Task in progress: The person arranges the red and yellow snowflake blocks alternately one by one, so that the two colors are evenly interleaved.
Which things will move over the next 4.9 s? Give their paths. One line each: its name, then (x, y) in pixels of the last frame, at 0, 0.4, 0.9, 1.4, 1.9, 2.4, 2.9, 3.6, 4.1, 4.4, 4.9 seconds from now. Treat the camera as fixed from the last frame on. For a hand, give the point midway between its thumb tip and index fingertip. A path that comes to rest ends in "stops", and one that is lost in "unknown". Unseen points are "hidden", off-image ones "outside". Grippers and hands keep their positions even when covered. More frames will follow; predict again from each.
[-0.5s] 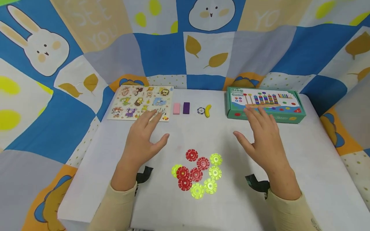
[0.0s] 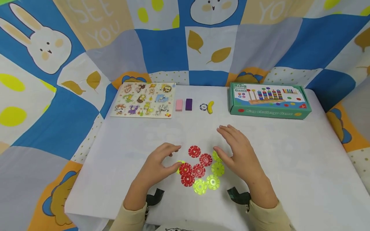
yellow snowflake block: (181, 167) (181, 167) (180, 167) (181, 168) (181, 168) (175, 156) (166, 127) (156, 128) stops
red snowflake block: (194, 151) (194, 151) (195, 153) (196, 154) (196, 155) (196, 155) (196, 155) (196, 156) (192, 150) (182, 136) (168, 120)
left hand: (182, 157) (184, 165) (182, 169) (182, 170) (185, 170) (179, 159) (168, 129) (158, 129) stops
right hand: (216, 140) (198, 150) (194, 154) (195, 156) (195, 156) (196, 156) (195, 157) (194, 158) (190, 152) (180, 137) (167, 121)

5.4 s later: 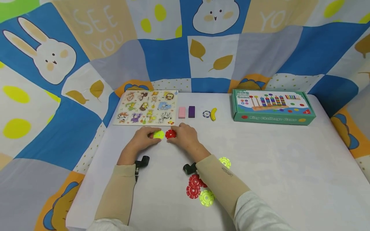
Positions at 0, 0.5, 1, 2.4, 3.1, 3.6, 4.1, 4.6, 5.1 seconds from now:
yellow snowflake block: (225, 163) (225, 163) (225, 163) (223, 164) (226, 164) (225, 151) (206, 130) (185, 133) (181, 135)
left hand: (161, 135) (162, 135) (169, 134) stops
right hand: (170, 135) (172, 135) (177, 137) (227, 165) (226, 165) (223, 151) (204, 129) (183, 132) (184, 136)

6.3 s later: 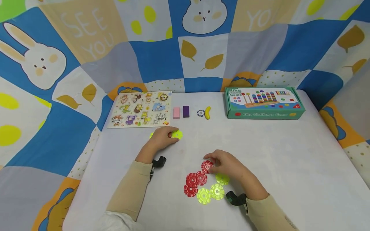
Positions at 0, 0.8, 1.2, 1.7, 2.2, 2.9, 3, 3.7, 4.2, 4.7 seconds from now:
red snowflake block: (207, 167) (201, 149) (194, 135) (188, 135) stops
yellow snowflake block: (223, 179) (223, 179) (223, 179) (223, 179) (223, 179) (223, 179) (223, 179) (223, 179) (219, 160) (205, 132)
left hand: (179, 135) (179, 135) (179, 135) (180, 136) (188, 136) stops
right hand: (206, 165) (201, 149) (194, 135) (191, 136) (194, 135) (221, 169) (222, 175) (223, 177) (220, 160) (206, 132)

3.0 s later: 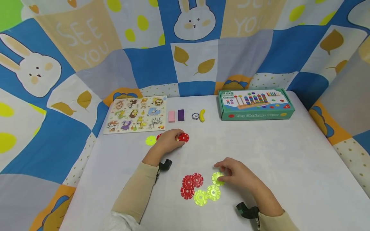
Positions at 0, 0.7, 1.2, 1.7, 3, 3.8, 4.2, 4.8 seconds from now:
yellow snowflake block: (218, 178) (218, 179) (213, 160) (200, 133) (195, 138) stops
red snowflake block: (197, 180) (197, 180) (197, 180) (197, 180) (197, 180) (196, 182) (197, 183) (204, 156)
left hand: (185, 139) (185, 139) (185, 139) (185, 139) (197, 138) stops
right hand: (217, 175) (218, 177) (214, 160) (201, 134) (201, 146) (195, 184) (197, 185) (204, 157)

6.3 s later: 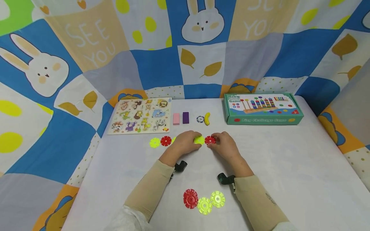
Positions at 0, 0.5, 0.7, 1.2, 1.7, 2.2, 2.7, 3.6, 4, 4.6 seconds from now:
yellow snowflake block: (217, 199) (217, 199) (217, 199) (217, 199) (218, 200) (219, 179) (222, 147) (221, 142) stops
left hand: (202, 141) (207, 140) (213, 141) (212, 142) (212, 142) (212, 142) (212, 142) (212, 143) (218, 141) (222, 141)
right hand: (212, 142) (213, 142) (216, 143) (219, 181) (217, 204) (219, 179) (225, 146) (226, 143) (227, 144) (213, 182)

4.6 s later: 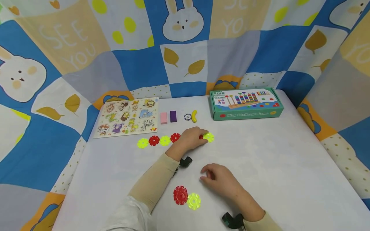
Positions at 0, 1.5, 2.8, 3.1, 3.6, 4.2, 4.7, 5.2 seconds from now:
red snowflake block: (180, 194) (214, 155) (219, 136) stops
yellow snowflake block: (194, 201) (194, 201) (194, 201) (194, 201) (194, 201) (202, 197) (202, 190) (220, 147)
left hand: (209, 138) (209, 137) (217, 136) (222, 137) stops
right hand: (201, 177) (211, 157) (223, 138) (227, 146) (212, 191) (203, 206) (203, 195) (223, 152)

